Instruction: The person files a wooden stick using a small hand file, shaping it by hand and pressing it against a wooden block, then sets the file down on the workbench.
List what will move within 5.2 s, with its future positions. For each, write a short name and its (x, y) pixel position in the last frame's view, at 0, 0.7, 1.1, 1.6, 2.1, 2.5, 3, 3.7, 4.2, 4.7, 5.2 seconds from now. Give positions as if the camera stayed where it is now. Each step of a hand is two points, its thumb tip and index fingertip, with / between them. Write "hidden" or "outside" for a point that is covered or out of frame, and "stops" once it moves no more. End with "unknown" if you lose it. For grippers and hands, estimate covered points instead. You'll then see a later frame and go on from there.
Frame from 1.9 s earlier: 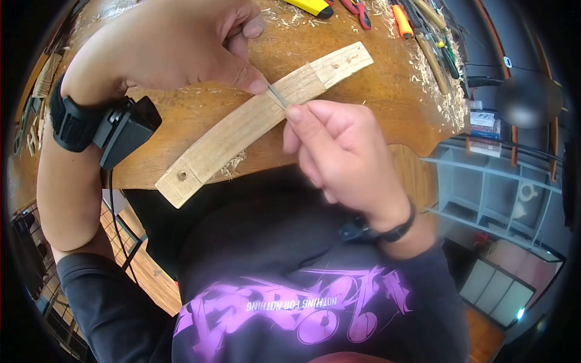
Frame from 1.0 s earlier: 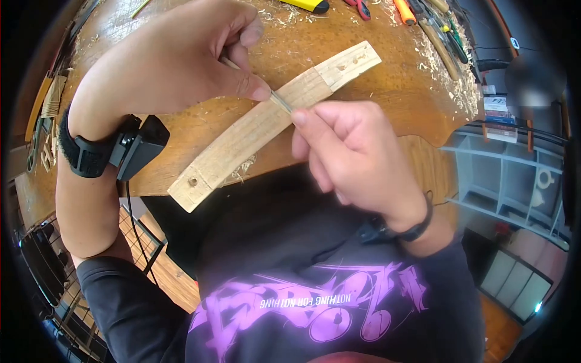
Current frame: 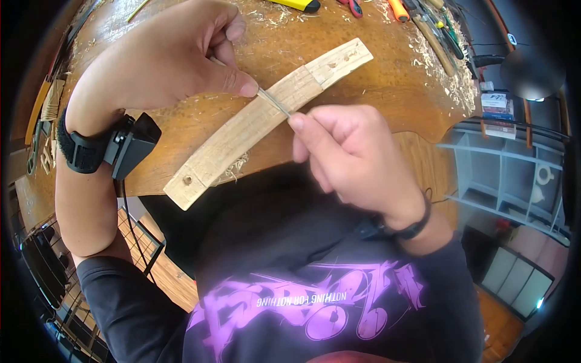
thin wooden stick: (260, 93) (266, 96) (279, 0) outside outside outside outside outside outside outside outside
small metal hand file: (284, 112) (304, 117) outside outside outside outside outside outside outside outside outside
left hand: (242, 90)/(223, 53) (248, 92)/(230, 58) (266, 1)/(254, 1) outside outside outside outside outside outside stops
right hand: (299, 129)/(308, 160) (322, 123)/(330, 162) outside/(357, 29) outside outside outside outside outside outside outside outside

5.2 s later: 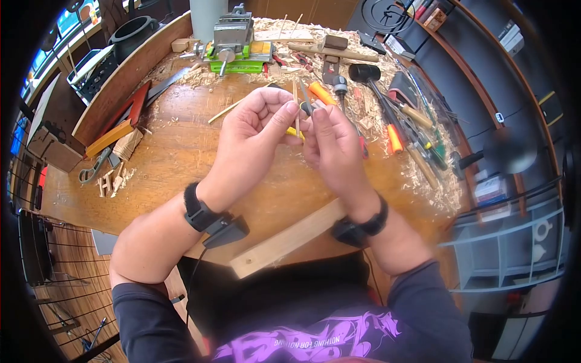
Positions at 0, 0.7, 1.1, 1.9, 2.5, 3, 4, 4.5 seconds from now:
thin wooden stick: (297, 107) (299, 111) (300, 112) (302, 116) (300, 117) stops
left hand: (292, 107)/(295, 102) (295, 112)/(298, 104) (297, 113)/(301, 109) (298, 116)/(300, 111) (299, 119)/(298, 111) (301, 118)/(301, 102) (294, 115)/(296, 106) (294, 115)/(293, 108)
right hand: (318, 111)/(306, 129) (316, 113)/(306, 131) (319, 111)/(308, 136) (316, 111)/(302, 132) (321, 118)/(313, 133) (324, 118)/(313, 134) (314, 122)/(304, 146) (313, 121)/(302, 146)

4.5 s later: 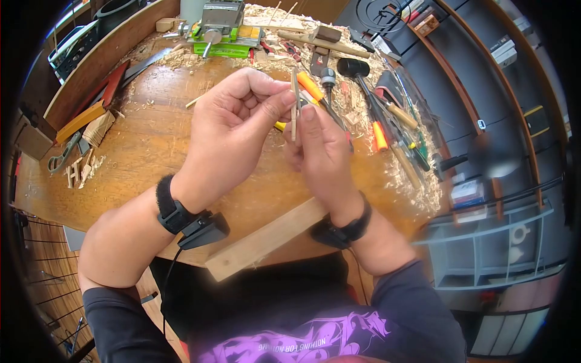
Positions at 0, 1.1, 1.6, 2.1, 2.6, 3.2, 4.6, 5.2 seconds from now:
thin wooden stick: (294, 106) (296, 110) (293, 106) (293, 99) (288, 98) (283, 98) (290, 91) (294, 96)
small metal hand file: (298, 99) (299, 104) (296, 105) (325, 92) (322, 101) (320, 104) (304, 97) (307, 98)
left hand: (288, 100)/(287, 92) (288, 105)/(287, 97) (289, 101)/(288, 93) (281, 90)/(286, 78) (285, 93)/(290, 85) (244, 54)/(263, 72) (288, 94)/(291, 79) (291, 102)/(292, 86)
right hand: (307, 109)/(291, 136) (307, 109)/(280, 124) (307, 110)/(274, 120) (332, 104)/(309, 130) (285, 126)/(292, 125) (282, 128)/(295, 135) (315, 109)/(303, 125) (316, 109)/(303, 127)

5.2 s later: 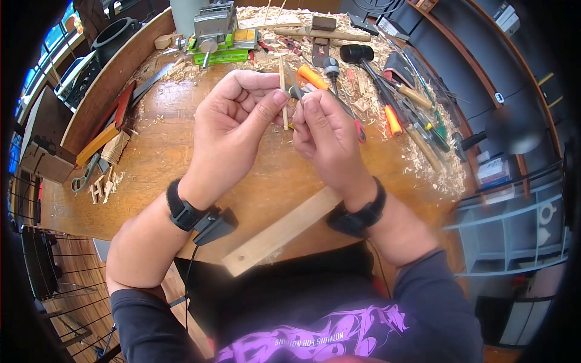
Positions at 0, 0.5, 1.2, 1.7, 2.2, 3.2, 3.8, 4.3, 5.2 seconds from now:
thin wooden stick: (283, 93) (286, 98) (290, 103) (285, 99) (293, 107) stops
left hand: (279, 99)/(279, 83) (284, 102)/(282, 91) (287, 108)/(285, 98) (283, 105)/(280, 91) (290, 114)/(288, 102) (285, 106)/(285, 95) (294, 116)/(290, 104) (288, 112)/(285, 103) (284, 109)/(284, 98)
right hand: (308, 102)/(299, 121) (302, 105)/(295, 124) (305, 104)/(301, 126) (303, 107)/(296, 131) (306, 105)/(301, 128) (302, 108)/(297, 133) stops

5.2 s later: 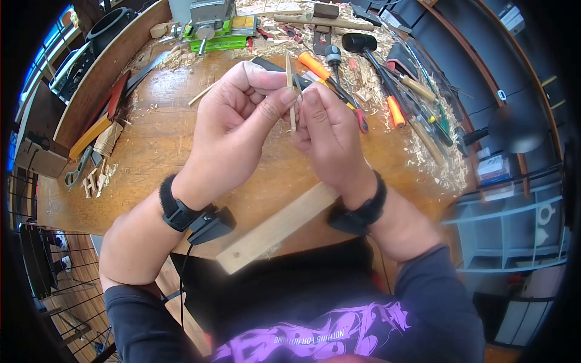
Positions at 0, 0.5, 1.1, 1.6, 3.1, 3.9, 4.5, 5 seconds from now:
thin wooden stick: (290, 92) (289, 89) (288, 92) (290, 92) (289, 92) (282, 82) (280, 82) (283, 87)
small metal hand file: (299, 86) (297, 85) (295, 86) (300, 83) (293, 86) stops
left hand: (284, 94)/(284, 82) (286, 95)/(286, 83) (285, 97)/(283, 84) (286, 97)/(284, 83) (283, 94)/(278, 83) (277, 87)/(274, 74) (276, 88)/(276, 75) (282, 91)/(279, 82)

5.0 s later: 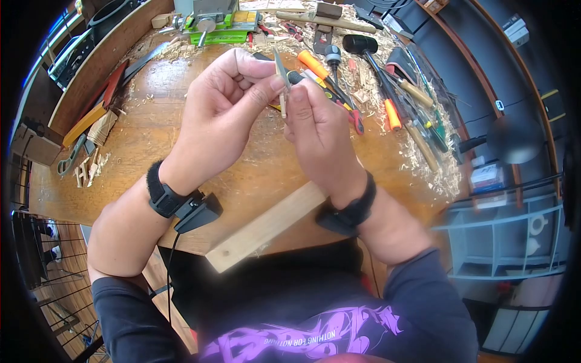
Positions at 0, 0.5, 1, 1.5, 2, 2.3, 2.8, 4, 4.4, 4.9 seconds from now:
thin wooden stick: (281, 82) (273, 68) (276, 67) (280, 54) (281, 60) (275, 46) (272, 40) (283, 41) (292, 52) (295, 70)
small metal hand file: (287, 81) (304, 71) (300, 75) (308, 69) (303, 72) (308, 64) (303, 62) (296, 67) (295, 68) (286, 70)
left hand: (279, 86)/(277, 76) (270, 72)/(273, 56) (279, 78)/(282, 72) (250, 46)/(259, 45) (283, 79)/(291, 79) (270, 64)/(284, 63) (274, 67)/(277, 57) (269, 61)/(283, 48) (277, 78)/(291, 62) (281, 89)/(290, 80)
right hand: (294, 89)/(293, 112) (300, 90)/(296, 108) (279, 98)/(285, 103) (295, 86)/(294, 95) (292, 91)/(290, 95) (311, 83)/(302, 95) (309, 82)/(303, 94) (308, 79)/(306, 81) (309, 81)/(311, 85) (302, 83)/(306, 84)

